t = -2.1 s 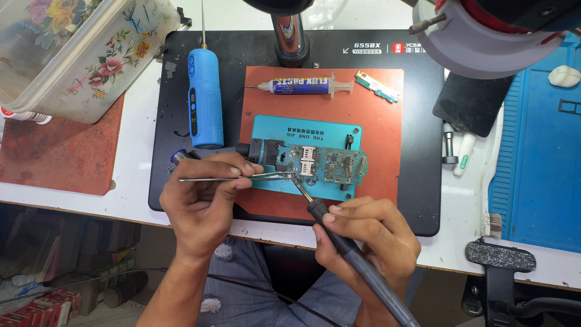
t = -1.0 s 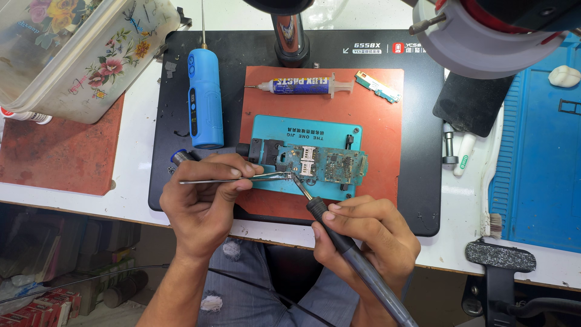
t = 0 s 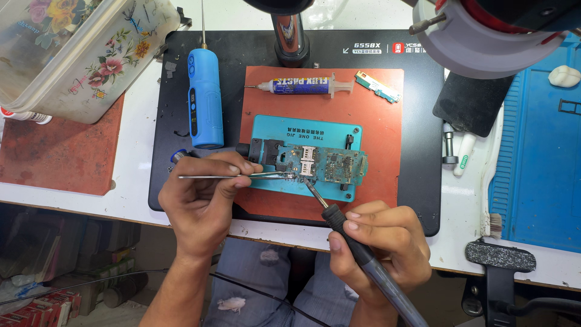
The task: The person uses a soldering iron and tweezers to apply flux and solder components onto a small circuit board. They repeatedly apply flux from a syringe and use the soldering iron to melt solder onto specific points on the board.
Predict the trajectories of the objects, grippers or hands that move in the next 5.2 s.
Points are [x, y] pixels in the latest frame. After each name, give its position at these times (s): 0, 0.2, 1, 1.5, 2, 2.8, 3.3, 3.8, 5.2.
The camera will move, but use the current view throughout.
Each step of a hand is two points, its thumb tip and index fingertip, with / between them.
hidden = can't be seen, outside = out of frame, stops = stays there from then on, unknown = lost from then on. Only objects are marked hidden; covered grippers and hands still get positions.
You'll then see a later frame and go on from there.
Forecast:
metal tweezers: [234, 176] [233, 174] [231, 165] [227, 164] [207, 166] [204, 168] [203, 169] [201, 171] [236, 184]
soldering iron: [363, 257] [366, 256] [376, 257] [376, 257] [347, 253] [349, 253] [348, 251] [348, 253] [379, 260]
left hand: [243, 174]/[230, 169] [244, 173]/[230, 167] [244, 164]/[231, 157] [237, 162]/[223, 158] [211, 168]/[196, 164] [204, 170]/[193, 167] [202, 171]/[193, 168] [200, 172]/[190, 169] [245, 181]/[237, 177]
right hand: [330, 231]/[353, 223] [333, 235]/[356, 226] [344, 237]/[366, 227] [342, 238]/[365, 227] [314, 224]/[331, 218] [314, 225]/[331, 217] [314, 225]/[331, 217] [314, 226]/[331, 218] [350, 243]/[372, 234]

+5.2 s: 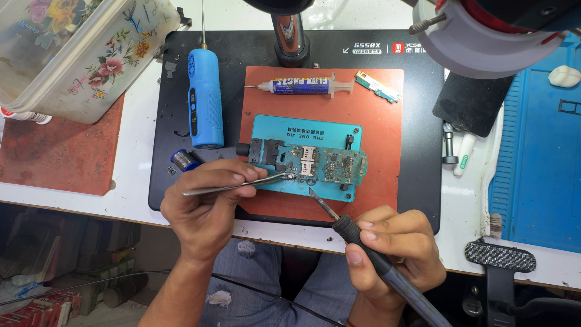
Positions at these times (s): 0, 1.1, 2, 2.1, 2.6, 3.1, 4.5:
metal tweezers: [236, 184] [214, 178] [219, 184] [219, 184] [223, 184] [229, 187] [233, 188]
soldering iron: [379, 260] [359, 258] [357, 254] [356, 254] [351, 251] [351, 253] [346, 247]
flux paste syringe: [302, 86] [302, 86] [302, 86] [302, 86] [302, 86] [302, 86] [382, 236]
left hand: [245, 181]/[236, 177] [219, 183]/[203, 173] [223, 188]/[210, 183] [224, 187]/[210, 183] [229, 188]/[212, 177] [235, 188]/[218, 181] [242, 189]/[226, 182]
right hand: [350, 243]/[372, 235] [324, 238]/[348, 225] [323, 224]/[343, 215] [321, 224]/[341, 216] [317, 221]/[337, 213] [318, 223]/[338, 215] [466, 298]/[438, 251]

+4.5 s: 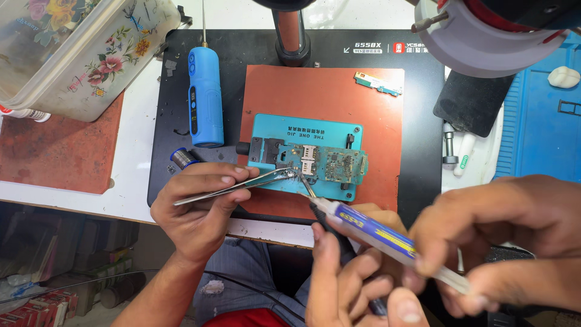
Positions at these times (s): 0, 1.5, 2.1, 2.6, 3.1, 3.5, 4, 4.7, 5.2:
soldering iron: [345, 247] [310, 271] [297, 287] [290, 300] [317, 264] hidden hidden hidden hidden
flux paste syringe: [381, 236] [343, 214] [344, 212] [344, 211] stops
right hand: [465, 299]/[437, 251] [403, 270]/[363, 263] [409, 264]/[372, 260] [403, 262]/[369, 261] [403, 261]/[369, 260] [402, 261]/[373, 259] [403, 263]/[374, 260] [408, 261]/[377, 258] [410, 261]/[379, 257]

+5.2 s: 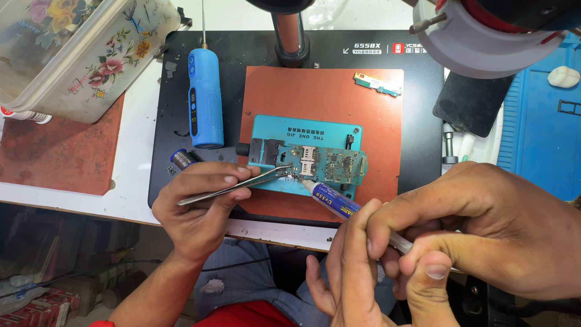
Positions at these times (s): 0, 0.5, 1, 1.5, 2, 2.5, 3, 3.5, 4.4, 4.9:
metal tweezers: [233, 186] [232, 187] [229, 186] [220, 187] [216, 187] [219, 185] [219, 185] [217, 186] [211, 185] [196, 180]
soldering iron: hidden hidden hidden hidden hidden hidden hidden [330, 275] [306, 258] hidden
flux paste syringe: [345, 207] [361, 235] [352, 267] [301, 319] hidden hidden hidden hidden [327, 231] [320, 225]
left hand: [240, 188]/[229, 181] [240, 187]/[226, 180] [237, 188]/[224, 181] [224, 191]/[205, 183] [222, 190]/[205, 181] [225, 189]/[207, 182] [225, 189]/[207, 182] [222, 190]/[206, 181] [215, 188]/[200, 180] [199, 182]/[186, 180]
right hand: [410, 260]/[378, 257] [440, 308]/[395, 292] [357, 265]/[362, 241] [341, 199]/[353, 187] [340, 202]/[354, 192] [335, 205]/[352, 195] [329, 208]/[349, 196] [312, 246]/[323, 228] [374, 309]/[345, 279] [369, 307]/[338, 276]

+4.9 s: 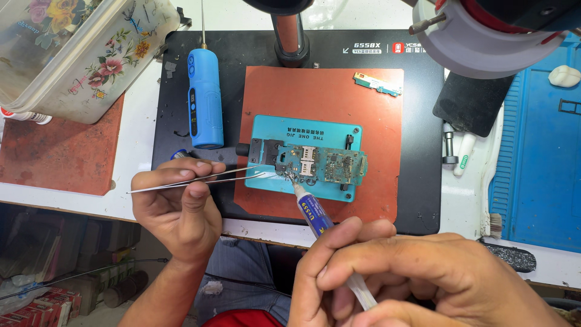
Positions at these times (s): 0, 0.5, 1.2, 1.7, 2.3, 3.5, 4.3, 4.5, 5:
flux paste syringe: [321, 225] [325, 228] [316, 232] [322, 222] [325, 225] [326, 225] [321, 318] hidden hidden
right hand: [370, 308]/[340, 277] [380, 307]/[348, 260] [381, 308]/[339, 286] [377, 302]/[347, 263] [370, 305]/[348, 270] [368, 298]/[346, 269] [324, 255]/[323, 241] [311, 247]/[313, 237] [310, 248]/[313, 238]

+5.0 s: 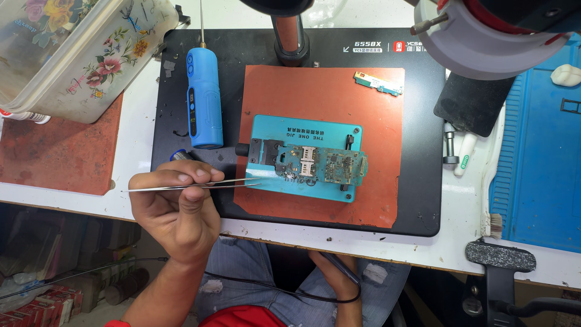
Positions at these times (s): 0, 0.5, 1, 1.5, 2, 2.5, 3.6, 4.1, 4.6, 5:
metal tweezers: [193, 186] [193, 185] [191, 184] [193, 181] [195, 181] [195, 181] [203, 179] [203, 179] [202, 179] [197, 181]
soldering iron: [341, 267] [341, 267] [342, 270] [344, 271] [345, 272] [346, 273] [348, 274] [361, 271] stops
left hand: [197, 188]/[183, 183] [198, 187]/[184, 183] [199, 185]/[186, 179] [201, 183]/[188, 177] [203, 183]/[191, 177] [202, 184]/[190, 178] [210, 183]/[197, 175] [210, 182]/[198, 174] [209, 183]/[195, 175] [205, 184]/[192, 176]
right hand: [309, 246]/[312, 237] [310, 246]/[313, 237] [311, 249]/[314, 245] [313, 249]/[317, 245] [312, 250]/[316, 244] [313, 250]/[316, 245] [318, 249]/[323, 246] [328, 246]/[336, 230] stops

